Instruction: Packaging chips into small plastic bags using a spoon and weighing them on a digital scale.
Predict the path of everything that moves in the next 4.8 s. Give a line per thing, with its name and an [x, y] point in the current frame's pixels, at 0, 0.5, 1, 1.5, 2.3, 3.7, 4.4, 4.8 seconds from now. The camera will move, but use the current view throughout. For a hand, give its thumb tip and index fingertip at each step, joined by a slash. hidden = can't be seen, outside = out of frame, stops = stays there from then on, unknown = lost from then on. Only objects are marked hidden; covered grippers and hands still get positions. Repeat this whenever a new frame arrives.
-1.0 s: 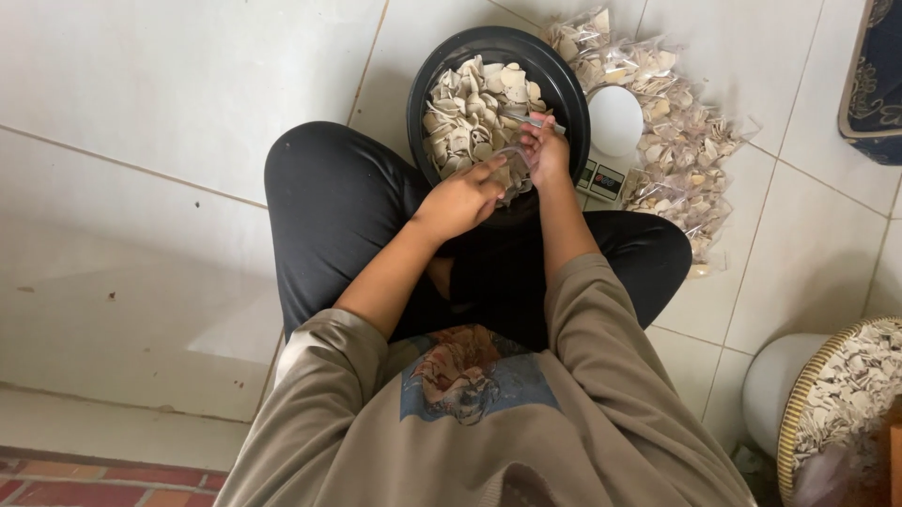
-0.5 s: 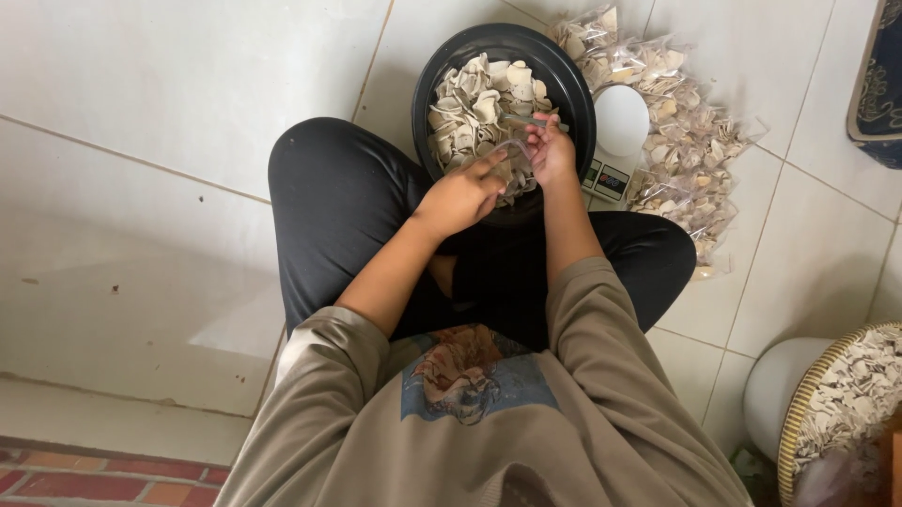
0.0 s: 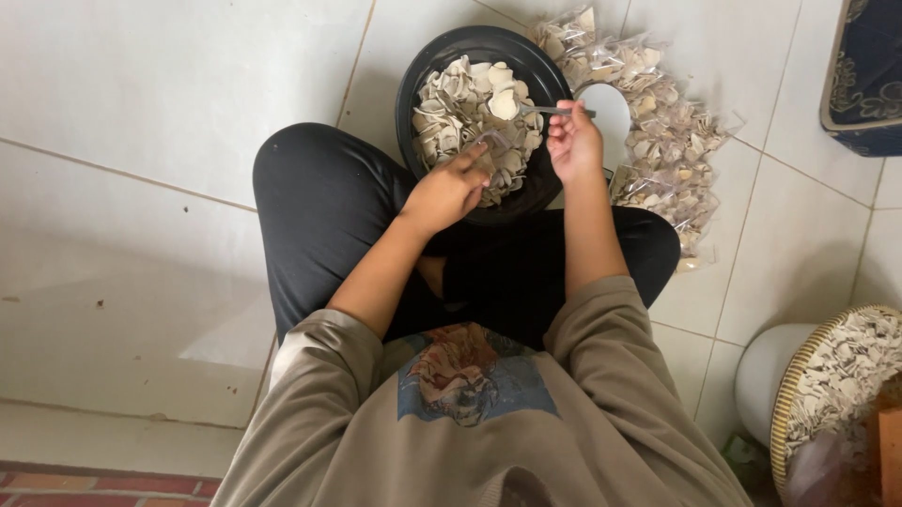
metal spoon: [541, 110] [521, 135] [547, 148] [559, 145] [586, 158] [577, 130] [661, 128] [642, 160]
small clear plastic bag of chips: [492, 161] [493, 160] [504, 164] [496, 157] [466, 143] [505, 150] [630, 109] [625, 110]
left hand: [482, 185]/[485, 180] [478, 177]/[479, 175] [488, 183]/[491, 180] [448, 138]/[438, 119] [450, 141]/[453, 108] [466, 137]/[500, 125] [464, 139]/[479, 140] [467, 141]/[480, 138]
right hand: [582, 101]/[559, 105] [543, 109]/[523, 126] [537, 149]/[528, 144] [515, 157]/[520, 150] [566, 140]/[556, 131] [553, 121]/[546, 132] [666, 99]/[660, 101] [653, 124]/[650, 123]

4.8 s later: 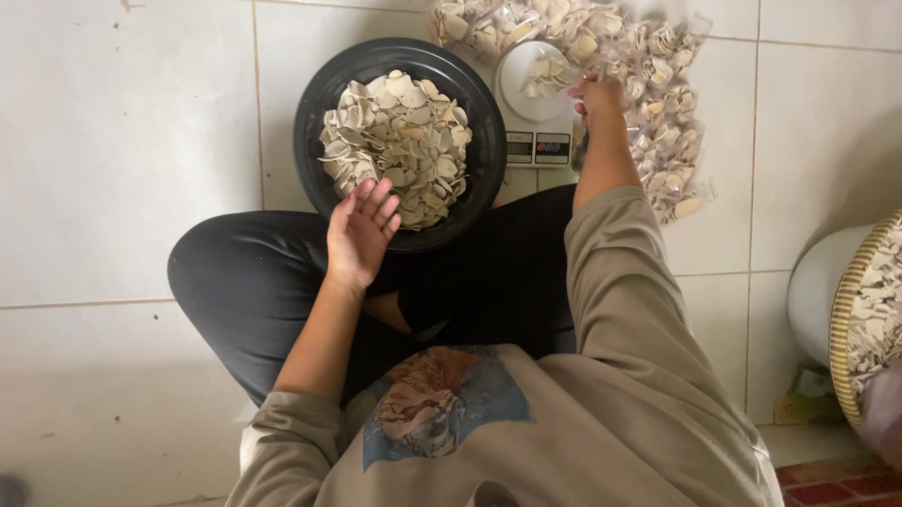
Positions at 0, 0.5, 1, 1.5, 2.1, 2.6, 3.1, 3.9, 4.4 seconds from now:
metal spoon: [584, 124] [602, 136] [618, 143] [586, 132] [575, 94] [535, 33] [540, 12] hidden hidden
small clear plastic bag of chips: [547, 76] [545, 79] [545, 79] [545, 79] [540, 63] [498, 51] [502, 22] hidden hidden
left hand: [353, 196]/[371, 184] [332, 201]/[344, 190] [330, 207]/[340, 196] [337, 200]/[344, 191] [337, 196]/[346, 188] [348, 195]/[356, 188] [346, 191]/[355, 184] [362, 200]/[367, 194] [366, 203]/[369, 196]
right hand: [582, 81]/[580, 81] [621, 101]/[624, 93] [628, 108]/[641, 102] [585, 101]/[589, 103] [575, 66]/[581, 50] [527, 42]/[523, 43] [530, 6]/[531, 1] [649, 326]/[662, 327] [669, 360]/[670, 364]

